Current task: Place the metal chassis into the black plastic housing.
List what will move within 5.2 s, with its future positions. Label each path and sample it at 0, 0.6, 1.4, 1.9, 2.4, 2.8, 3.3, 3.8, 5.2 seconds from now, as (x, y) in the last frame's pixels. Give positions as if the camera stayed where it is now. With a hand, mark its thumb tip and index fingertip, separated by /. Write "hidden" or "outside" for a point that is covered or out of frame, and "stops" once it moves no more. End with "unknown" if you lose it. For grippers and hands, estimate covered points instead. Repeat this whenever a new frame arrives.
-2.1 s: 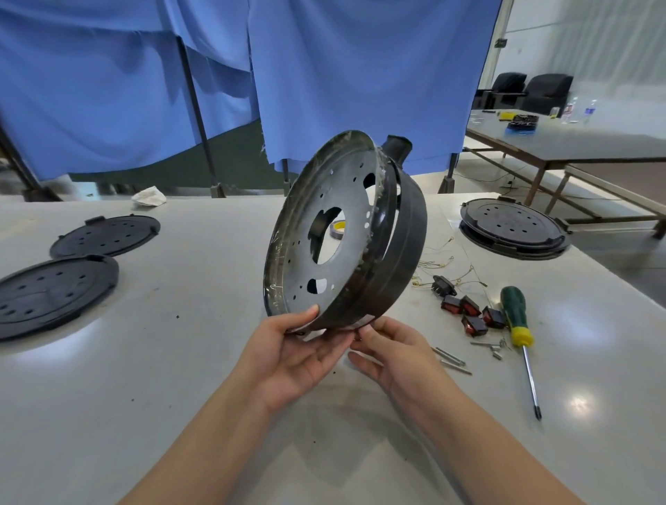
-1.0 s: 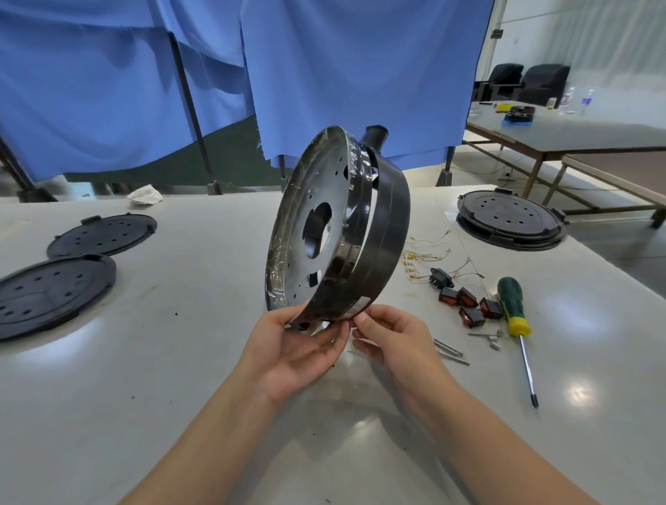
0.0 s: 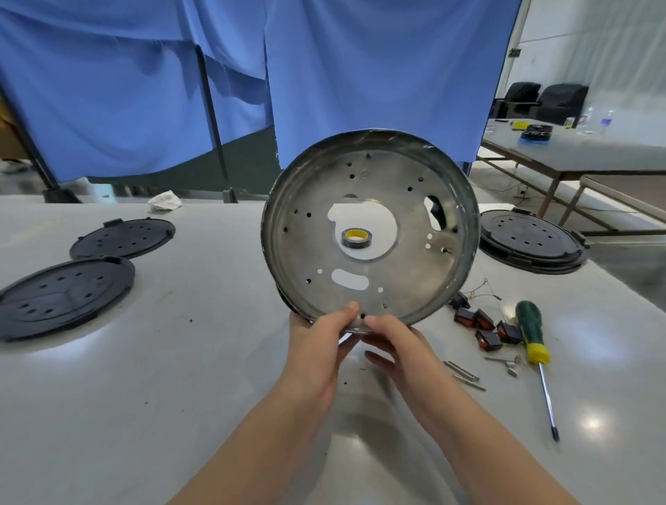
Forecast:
round metal chassis: (368, 231) (381, 221) (364, 274) (371, 266) (381, 245) (404, 237) (404, 248) (390, 271) (381, 286)
black plastic ring housing: (366, 242) (374, 238) (359, 287) (365, 289) (358, 283) (358, 288) (359, 288) (368, 306) (376, 318)
left hand: (354, 309)/(340, 293) (365, 319)/(367, 312) (363, 361)/(364, 350) (352, 348)/(356, 334) (376, 324)/(361, 303) (317, 299)/(323, 276) (362, 332)/(357, 310) (353, 344)/(344, 336) (332, 298)/(311, 319)
right hand: (366, 322)/(349, 319) (371, 329)/(359, 324) (376, 366)/(362, 366) (384, 356)/(373, 358) (401, 328)/(386, 328) (435, 293)/(420, 297) (428, 294)/(417, 299) (429, 290)/(420, 309) (425, 297)/(469, 320)

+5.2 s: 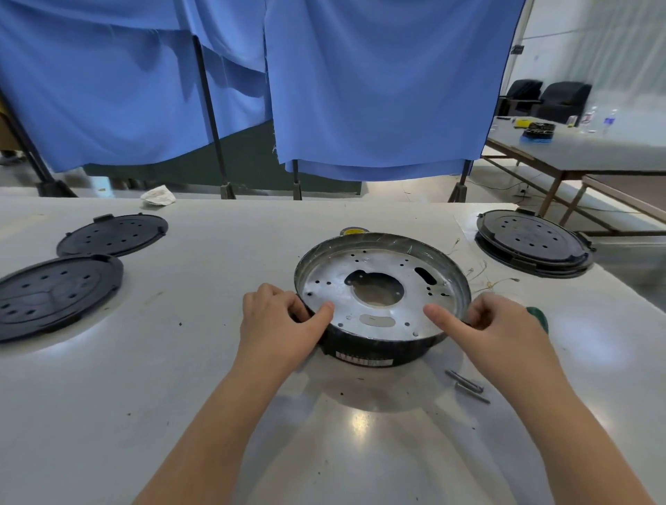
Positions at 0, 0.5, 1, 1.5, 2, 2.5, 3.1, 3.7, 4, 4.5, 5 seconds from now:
left hand: (329, 303)/(306, 325) (293, 285)/(282, 303) (298, 292)/(305, 318) (301, 303)/(309, 313) (295, 309)/(308, 305) (291, 301)/(308, 297) (293, 297)/(311, 296) (292, 297)/(310, 304) (288, 289)/(309, 302) (331, 317)/(318, 312) (325, 322)/(318, 314)
right hand: (428, 305)/(474, 330) (362, 352)/(365, 328) (366, 347)/(363, 314) (369, 360)/(383, 343) (355, 345)/(358, 324) (360, 338)/(352, 326) (367, 359)/(358, 339) (355, 361)/(346, 338) (363, 359)/(354, 334) (362, 354)/(355, 334) (358, 345)/(351, 324)

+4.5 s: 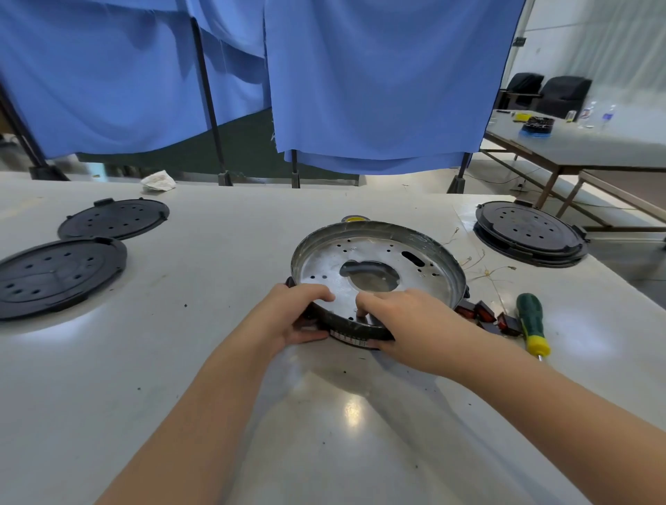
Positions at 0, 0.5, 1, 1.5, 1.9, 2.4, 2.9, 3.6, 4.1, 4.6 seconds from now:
round metal chassis: (377, 277) (381, 275) (380, 274) (390, 237) (386, 239) (354, 212) (260, 209) (300, 216) (307, 217) (325, 217)
black plastic ring housing: (373, 311) (376, 309) (375, 305) (381, 271) (379, 272) (372, 238) (313, 205) (340, 213) (345, 213) (374, 224)
small metal nut: hidden hidden hidden (365, 319) (363, 318) (361, 290) (350, 273) (365, 277) (369, 277) hidden
left hand: (335, 299)/(322, 295) (328, 305)/(321, 297) (325, 303)/(322, 298) (332, 251)/(334, 249) (331, 251)/(332, 249) (314, 279)/(317, 270) (317, 276)/(327, 265) (327, 283)/(338, 272) (329, 278)/(343, 271) (333, 290)/(330, 282)
right hand: (365, 334)/(358, 315) (361, 325)/(355, 306) (389, 342)/(400, 297) (375, 331)/(376, 316) (366, 315)/(357, 320) (364, 290)/(359, 288) (355, 277)/(353, 268) (368, 275)/(366, 269) (369, 276)/(369, 270) (354, 286)/(350, 280)

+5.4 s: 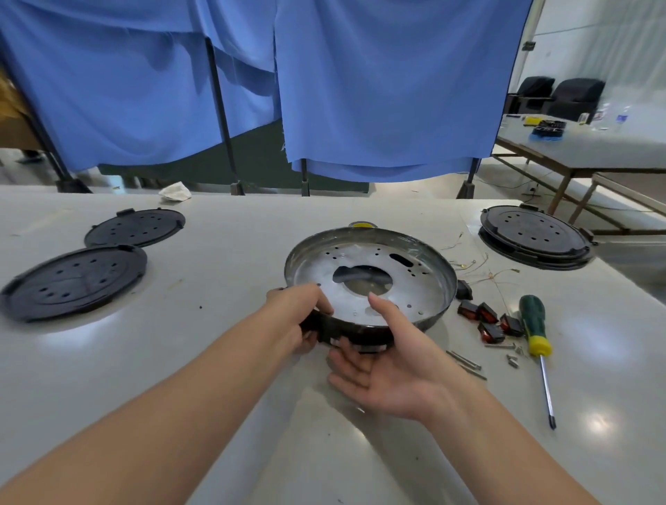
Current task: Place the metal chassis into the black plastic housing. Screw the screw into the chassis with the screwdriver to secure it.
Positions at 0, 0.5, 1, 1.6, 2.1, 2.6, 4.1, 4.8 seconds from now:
long silver screw: (473, 373) (473, 373) (473, 373) (473, 373) (473, 373) hidden hidden (355, 309)
left hand: (328, 312)/(315, 304) (325, 318)/(315, 313) (302, 302)/(300, 311) (345, 312)/(342, 330) (354, 317)/(346, 328) (353, 313)/(342, 317) (352, 317)/(344, 317) (353, 313)/(348, 317)
right hand: (359, 297)/(334, 334) (364, 313)/(345, 347) (367, 313)/(352, 350) (369, 328)/(340, 350) (363, 356)/(361, 365) (437, 375)/(435, 374) (456, 336)/(446, 333) (357, 297)/(360, 294)

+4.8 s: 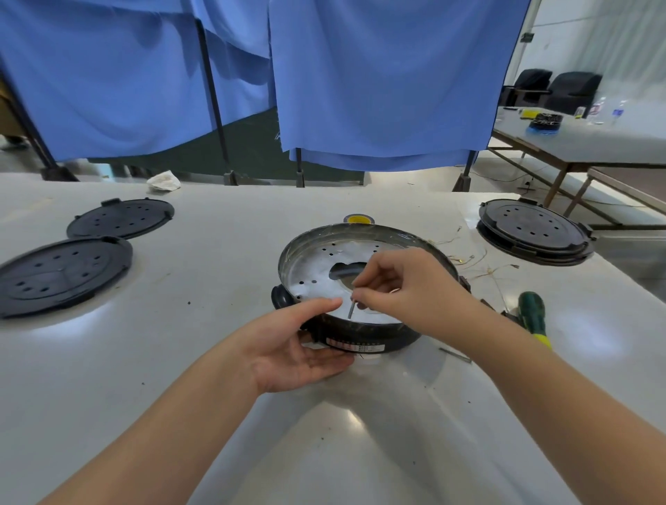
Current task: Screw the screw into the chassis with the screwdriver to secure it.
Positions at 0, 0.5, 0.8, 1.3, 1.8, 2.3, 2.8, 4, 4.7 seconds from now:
long silver screw: (352, 307) (350, 309) (348, 310) hidden hidden hidden hidden hidden (339, 319)
right hand: (354, 294)/(356, 291) (352, 297)/(351, 297) (349, 300)/(346, 301) (344, 312)/(344, 310) (341, 315)/(343, 317) (342, 316)/(339, 316) (334, 315)/(345, 314) (329, 314)/(338, 318) (346, 305)/(352, 306)

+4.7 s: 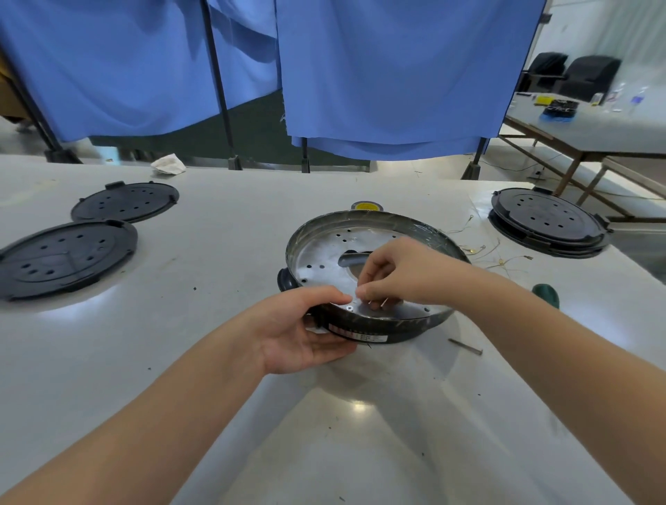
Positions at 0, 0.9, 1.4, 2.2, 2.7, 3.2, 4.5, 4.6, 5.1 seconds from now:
green and yellow screwdriver: (546, 298) (560, 330) (506, 235) (401, 220) (389, 213) (380, 218) (371, 230) (377, 234) (377, 234)
left hand: (353, 308)/(350, 303) (350, 298)/(342, 306) (354, 300)/(347, 314) (357, 306)/(353, 325) (357, 305)/(353, 322) (355, 307)/(352, 323) stops
right hand: (355, 294)/(362, 295) (530, 295)/(554, 295) (481, 186)/(499, 184) (426, 164)/(443, 148) (404, 150)/(425, 114) (383, 158)/(399, 122) (361, 129)/(359, 146) (342, 132)/(378, 153) (352, 140)/(382, 151)

